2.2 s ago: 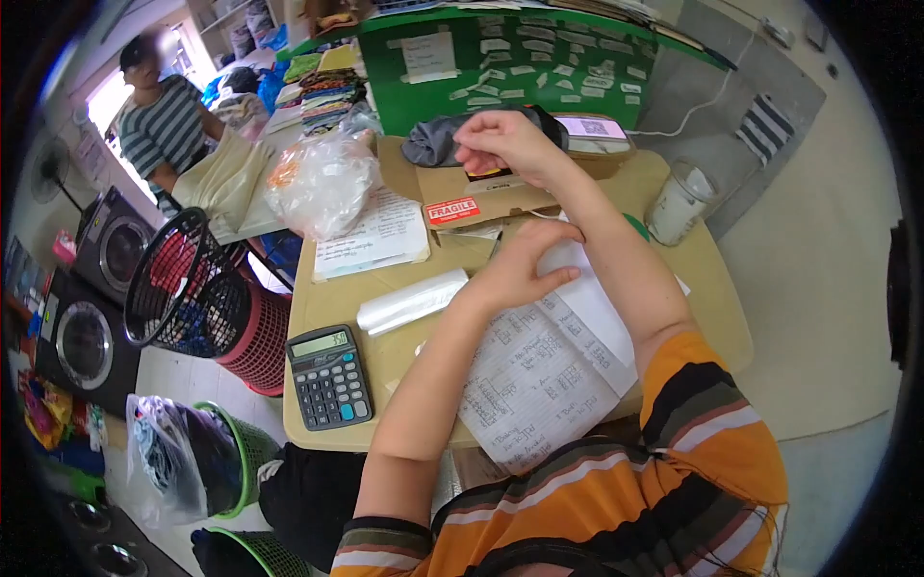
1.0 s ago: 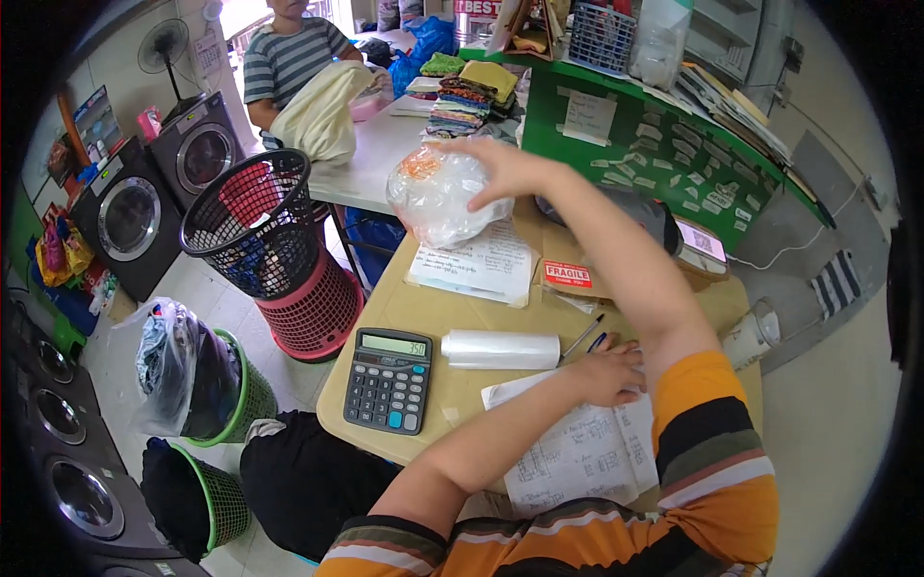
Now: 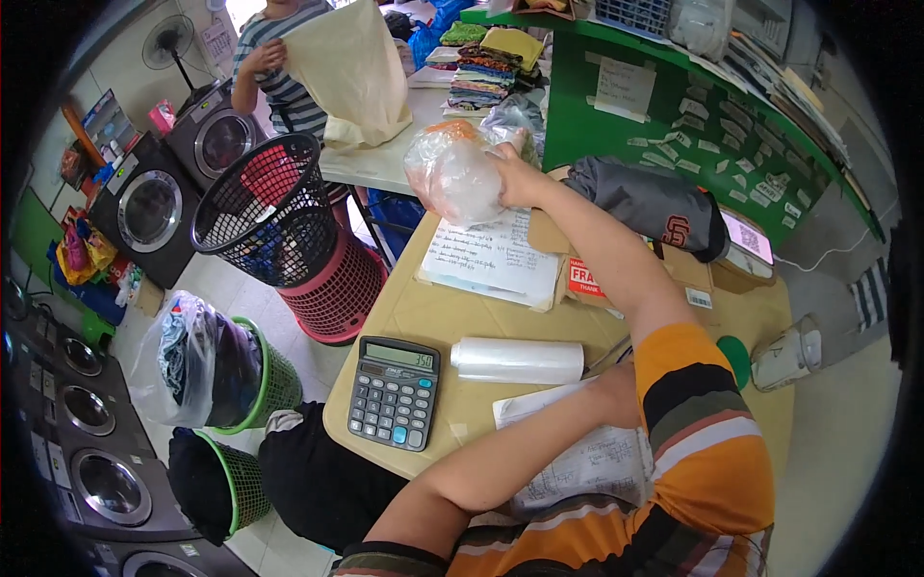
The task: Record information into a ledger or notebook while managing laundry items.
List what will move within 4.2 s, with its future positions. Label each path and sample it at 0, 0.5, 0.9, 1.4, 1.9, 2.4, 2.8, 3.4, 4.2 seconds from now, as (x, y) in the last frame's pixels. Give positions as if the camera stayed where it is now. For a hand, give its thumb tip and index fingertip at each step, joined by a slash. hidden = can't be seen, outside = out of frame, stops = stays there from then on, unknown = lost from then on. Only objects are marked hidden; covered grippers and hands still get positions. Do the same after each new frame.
translucent plastic bag with orange contents: (455, 173) (490, 113) (490, 111) (483, 109) (488, 109) (487, 108) (487, 106) (487, 110) (485, 115)
handwritten list sheets: (491, 257) (491, 257) (491, 257) (491, 257) (491, 257) (484, 241) (480, 242) (456, 258) (465, 257)
left hand: (674, 420)/(691, 380) (660, 419)/(675, 388) (664, 422)/(672, 383) (623, 437)/(634, 418) (453, 274)/(409, 263) (451, 281)/(400, 263) (431, 270)/(399, 258) (374, 288)/(353, 268) outside
right hand: (498, 203)/(478, 157) (510, 146)/(516, 116) (509, 142)/(518, 112) (501, 143)/(508, 114) (500, 143)/(509, 113) (501, 142)/(509, 112) (503, 140)/(512, 110) stops

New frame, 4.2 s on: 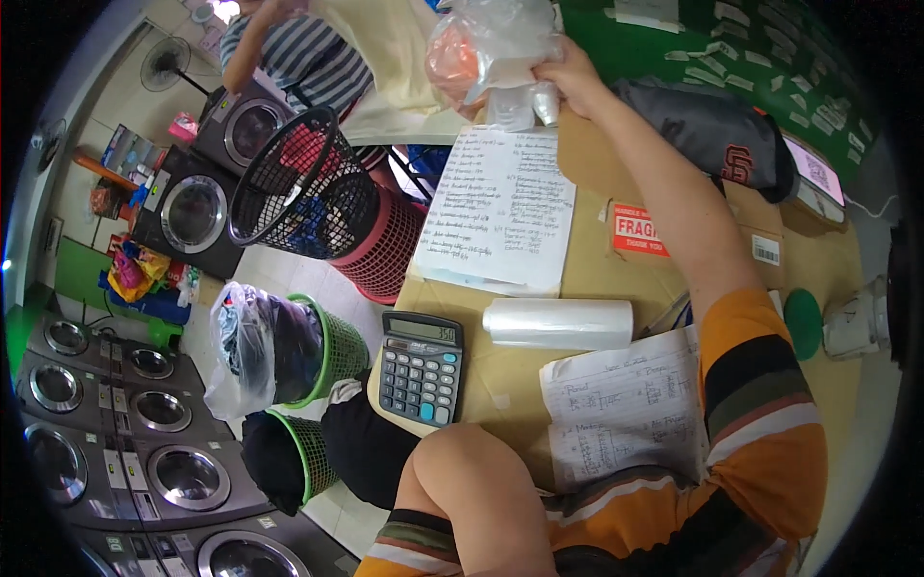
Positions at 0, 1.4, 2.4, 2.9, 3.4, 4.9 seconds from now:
left hand: outside outside (577, 257)/(539, 229) (573, 260)/(539, 236) (572, 257)/(539, 230) (590, 245)/(564, 198)

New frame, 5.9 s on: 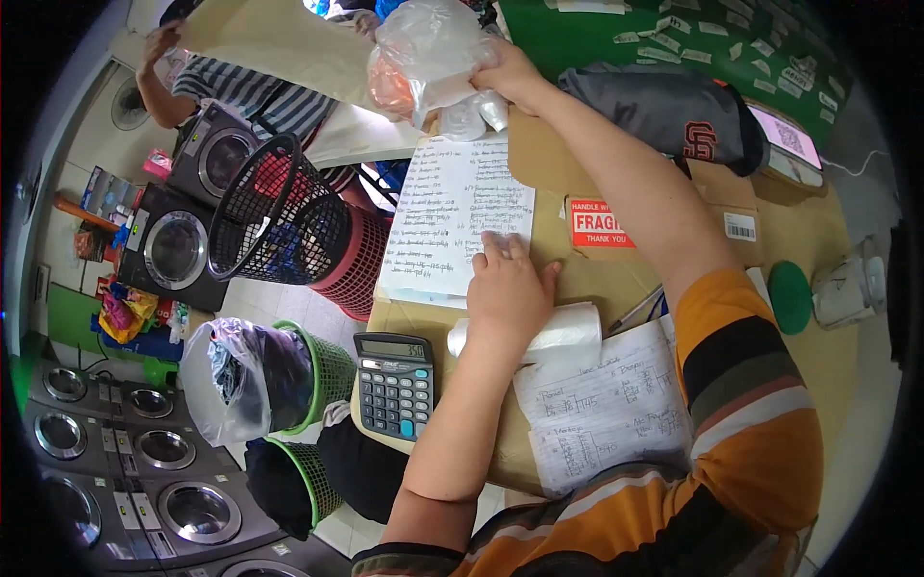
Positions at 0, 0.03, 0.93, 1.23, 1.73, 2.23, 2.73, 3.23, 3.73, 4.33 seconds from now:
left hand: (549, 267)/(509, 239) (550, 267)/(510, 238) (555, 267)/(520, 239) (556, 269)/(525, 239) (554, 267)/(525, 240) (557, 269)/(525, 242) (555, 269)/(515, 242) (560, 272)/(518, 254) (580, 278)/(524, 261) (578, 281)/(524, 267)

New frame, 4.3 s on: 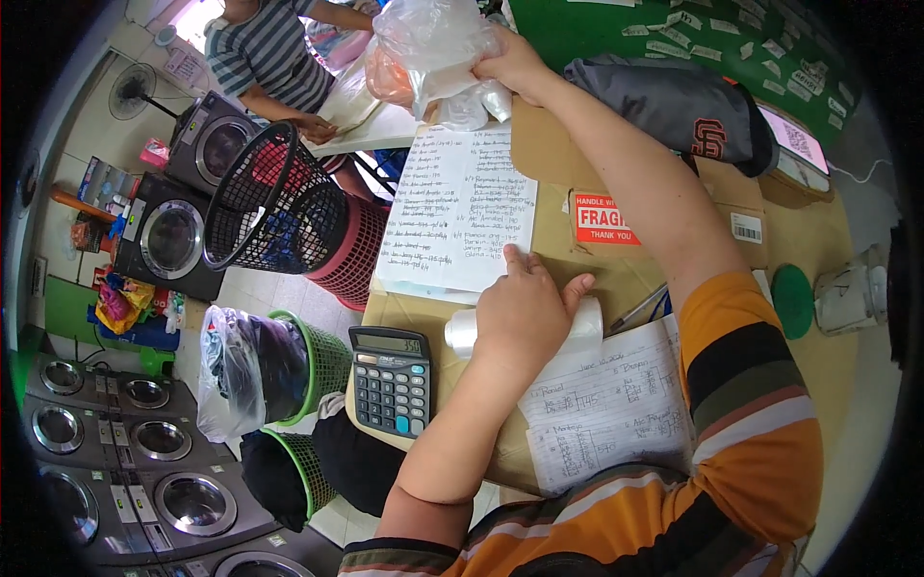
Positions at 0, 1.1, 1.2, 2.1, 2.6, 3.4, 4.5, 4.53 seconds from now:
translucent plastic bag with orange contents: (429, 48) (429, 49) (427, 49) (430, 49) (430, 50) (431, 47) (447, 54) (447, 55)
left hand: (582, 277)/(526, 261) (582, 277)/(526, 262) (580, 278)/(525, 263) (584, 282)/(527, 269) (584, 284)/(529, 272) (468, 246)/(439, 246) (417, 257)/(402, 250) (417, 259)/(401, 249)
right hand: (468, 74)/(465, 34) (467, 71)/(465, 32) (467, 72)/(464, 35) (470, 69)/(467, 36) (469, 69)/(466, 35) (468, 68)/(465, 32) (487, 70)/(479, 36) (487, 70)/(479, 37)

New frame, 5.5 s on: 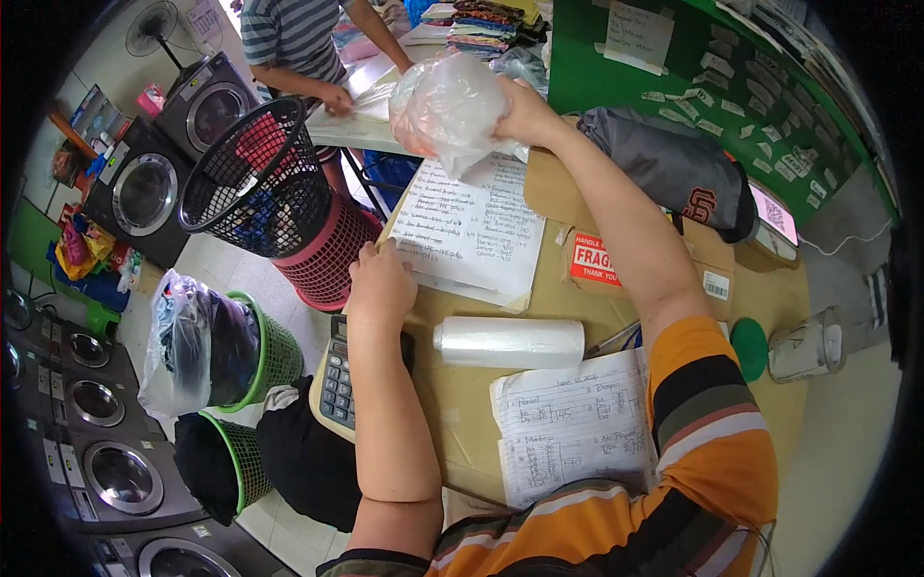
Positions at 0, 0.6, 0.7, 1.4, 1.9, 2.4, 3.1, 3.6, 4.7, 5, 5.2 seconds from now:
translucent plastic bag with orange contents: (450, 110) (456, 101) (456, 99) (455, 101) (472, 91) (472, 94) (470, 97) stops
left hand: (402, 266)/(388, 244) (411, 251)/(391, 216) (435, 253)/(418, 217) (508, 280)/(490, 243) (488, 273)/(464, 233) (490, 274)/(456, 233) stops
right hand: (490, 132)/(484, 83) (493, 127)/(490, 82) (491, 125)/(491, 83) (491, 125)/(490, 84) (504, 111)/(507, 77) (504, 114)/(507, 77) (504, 118)/(503, 82) stops

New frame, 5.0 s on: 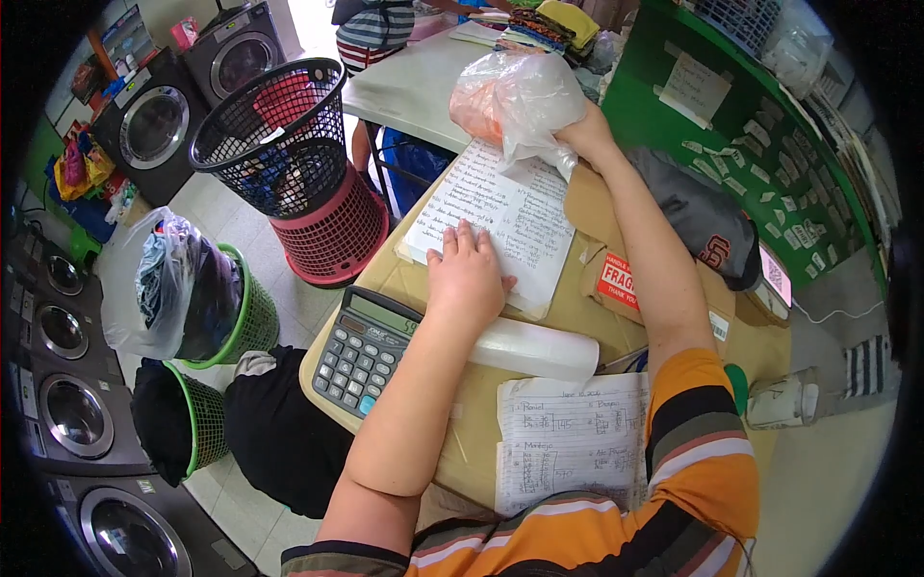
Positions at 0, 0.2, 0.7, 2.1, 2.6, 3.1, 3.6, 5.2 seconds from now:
translucent plastic bag with orange contents: (520, 107) (518, 107) (518, 108) (518, 111) (516, 111) (523, 105) (531, 103) (554, 136)
right hand: (547, 129)/(551, 102) (545, 130)/(551, 102) (546, 131)/(549, 100) (545, 132)/(550, 102) (543, 135)/(548, 102) (550, 128)/(558, 100) (567, 118)/(570, 100) (636, 327)/(634, 288)

